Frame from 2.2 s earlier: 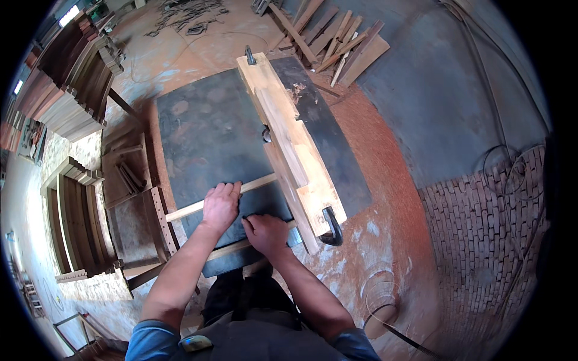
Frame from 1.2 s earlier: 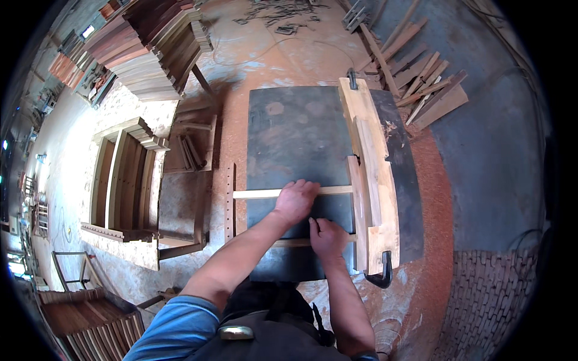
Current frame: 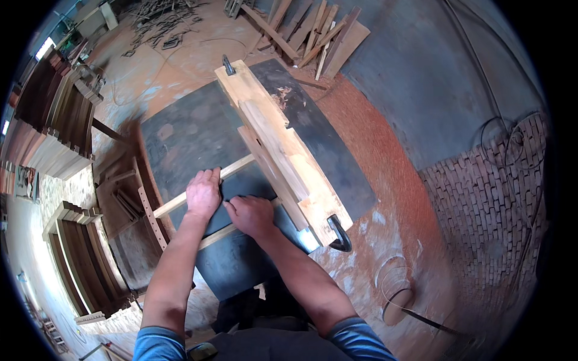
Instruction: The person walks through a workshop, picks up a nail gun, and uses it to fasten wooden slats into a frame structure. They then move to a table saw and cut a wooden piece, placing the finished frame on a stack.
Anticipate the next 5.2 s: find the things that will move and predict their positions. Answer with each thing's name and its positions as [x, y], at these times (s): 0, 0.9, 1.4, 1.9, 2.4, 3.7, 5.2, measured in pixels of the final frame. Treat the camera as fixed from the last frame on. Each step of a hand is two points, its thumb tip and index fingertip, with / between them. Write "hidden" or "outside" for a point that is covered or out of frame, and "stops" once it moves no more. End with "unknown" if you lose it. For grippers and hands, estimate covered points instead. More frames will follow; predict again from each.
wooden frame with two crossbars and a drilled rail: [221, 208] [211, 179] [206, 169] [201, 161] [197, 151] [191, 133] [238, 245]
left hand: [219, 181]/[218, 170] [207, 160]/[207, 151] [201, 151]/[202, 142] [198, 143]/[198, 133] [193, 136]/[195, 127] [185, 118]/[187, 112] [237, 217]/[236, 209]
right hand: [228, 203]/[239, 209] [214, 181]/[224, 187] [208, 172]/[218, 177] [204, 163]/[214, 167] [199, 155]/[208, 160] [190, 133]/[199, 138] [249, 243]/[260, 247]

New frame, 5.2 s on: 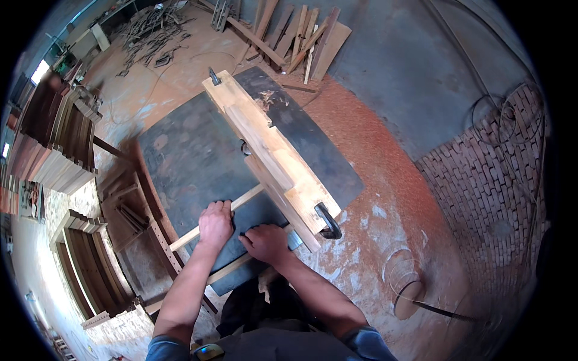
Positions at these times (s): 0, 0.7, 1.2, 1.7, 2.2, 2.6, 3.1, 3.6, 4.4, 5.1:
wooden frame with two crossbars and a drilled rail: [233, 240] [211, 199] [194, 158] [176, 144] [156, 154] [153, 226] outside hidden hidden hidden
left hand: [232, 214]/[229, 206] [209, 179]/[207, 174] [189, 142]/[189, 139] [147, 160]/[132, 159] [129, 192]/[131, 195] [184, 304]/[181, 300] outside outside outside outside
right hand: [243, 237]/[254, 240] [217, 199]/[228, 203] [195, 158]/[205, 161] [189, 134]/[200, 138] [186, 166]/[181, 180] [168, 210]/[176, 219] [177, 359]/[176, 357] outside outside outside

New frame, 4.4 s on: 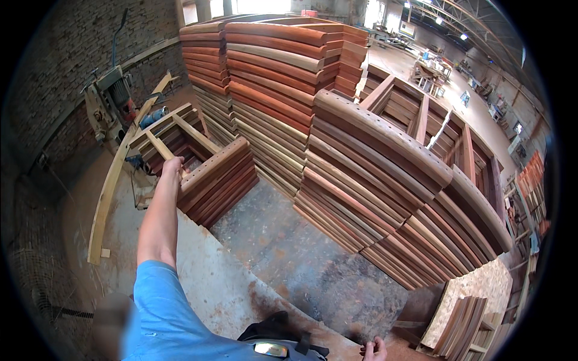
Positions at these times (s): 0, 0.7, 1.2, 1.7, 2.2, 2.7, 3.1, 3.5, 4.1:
wooden frame with two crossbars and a drilled rail: [483, 334] [483, 334] [483, 334] [478, 334] [480, 345] outside outside outside outside
right hand: [368, 342]/[373, 336] [360, 339]/[362, 337] [387, 353]/[389, 351] [468, 329]/[470, 331] [470, 347]/[472, 347] outside unknown

